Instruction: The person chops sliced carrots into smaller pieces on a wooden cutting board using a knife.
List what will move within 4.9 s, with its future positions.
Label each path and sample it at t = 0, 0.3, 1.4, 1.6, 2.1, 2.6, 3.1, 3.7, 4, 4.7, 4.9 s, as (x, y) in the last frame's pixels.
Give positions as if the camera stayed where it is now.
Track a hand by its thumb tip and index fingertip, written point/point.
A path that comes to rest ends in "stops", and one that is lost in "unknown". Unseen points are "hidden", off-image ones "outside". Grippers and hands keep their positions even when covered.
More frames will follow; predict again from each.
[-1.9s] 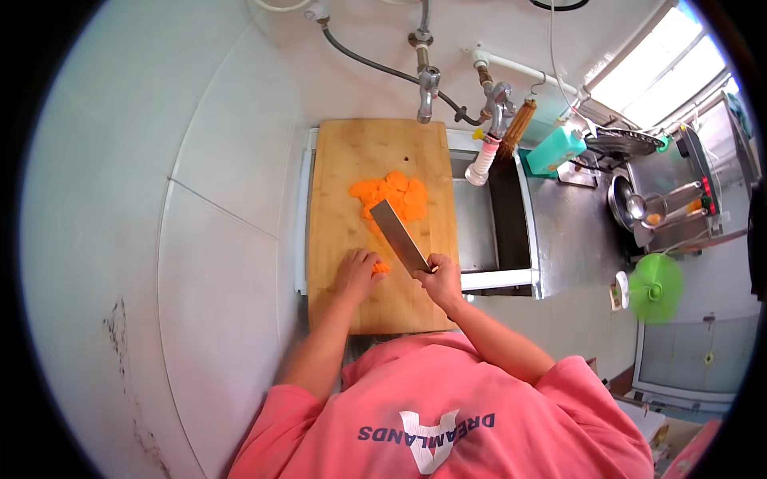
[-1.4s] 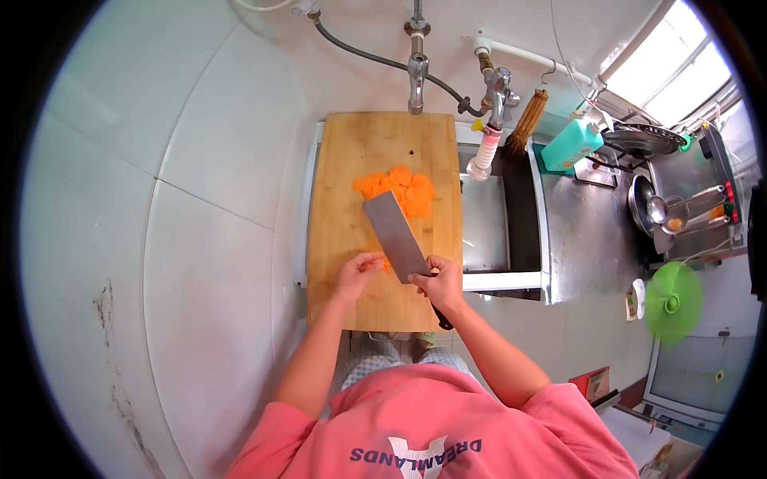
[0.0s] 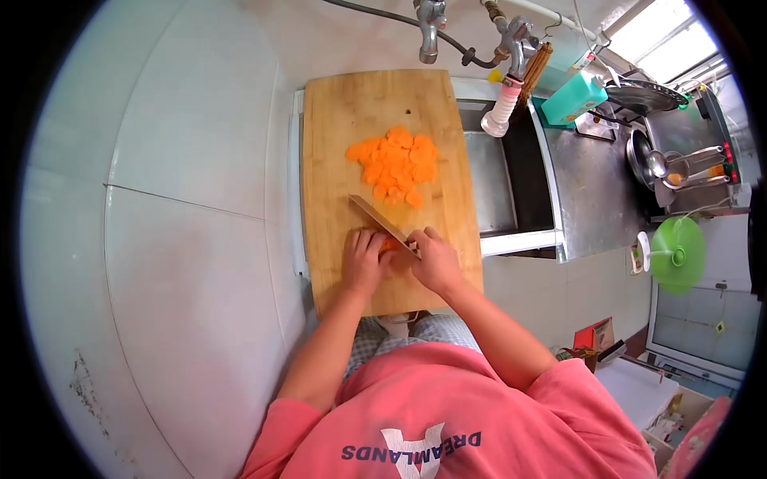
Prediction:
steel cleaver with dark handle: (385, 225) (397, 220) (400, 215) (398, 217) (396, 216) (395, 219) (392, 222) (390, 213) (382, 210) stops
right hand: (418, 255)/(415, 244) (422, 252)/(418, 241) (417, 250)/(421, 244) (416, 252)/(421, 246) (418, 256)/(419, 246) (414, 254)/(417, 248) (417, 262)/(416, 252) (412, 257)/(412, 239) (408, 250)/(407, 237) stops

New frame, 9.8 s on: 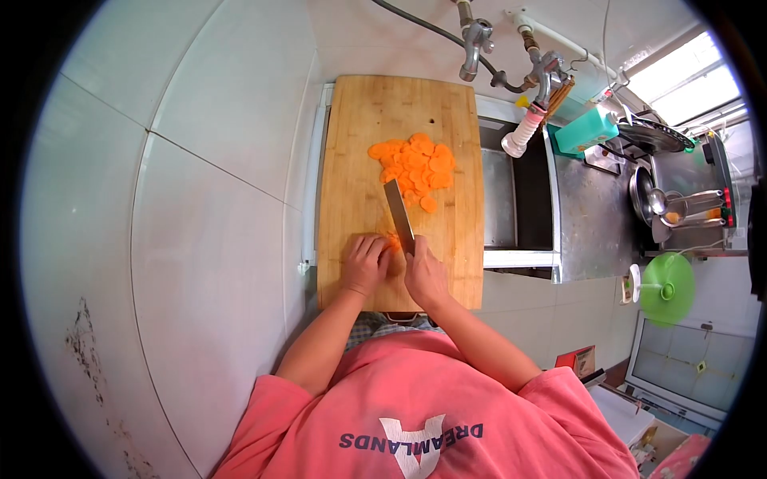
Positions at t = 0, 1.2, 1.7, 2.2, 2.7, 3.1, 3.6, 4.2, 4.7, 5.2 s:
steel cleaver with dark handle: (400, 217) (395, 215) (392, 220) (385, 219) (396, 215) (387, 220) (381, 219) (396, 218) (387, 221) (380, 218)

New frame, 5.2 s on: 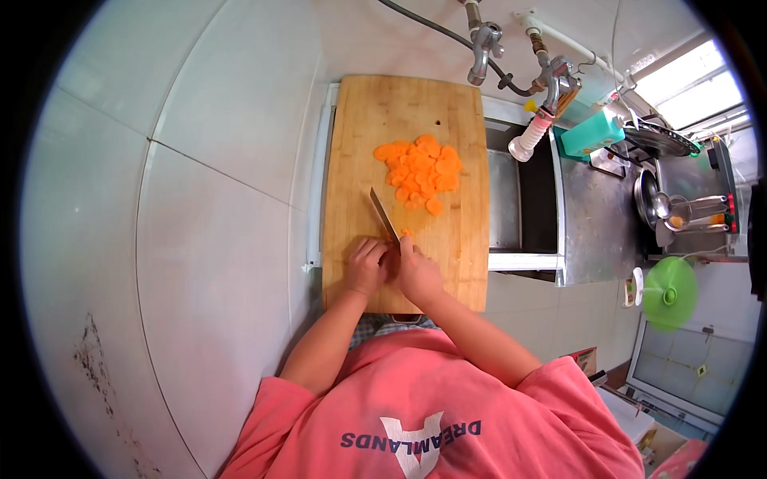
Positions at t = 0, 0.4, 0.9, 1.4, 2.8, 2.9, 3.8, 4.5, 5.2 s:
steel cleaver with dark handle: (386, 220) (402, 221) (398, 222) (393, 223) (399, 226) (398, 227) (382, 227) (384, 227) (396, 225)

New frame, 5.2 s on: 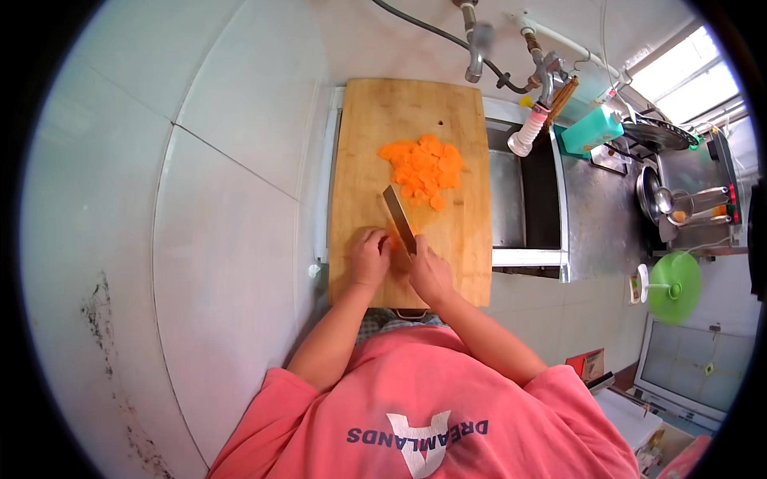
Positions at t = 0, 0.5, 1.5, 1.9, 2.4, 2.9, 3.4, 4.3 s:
steel cleaver with dark handle: (400, 220) (391, 218) (393, 216) (391, 217) (388, 219) (384, 217) (391, 217) (392, 218)

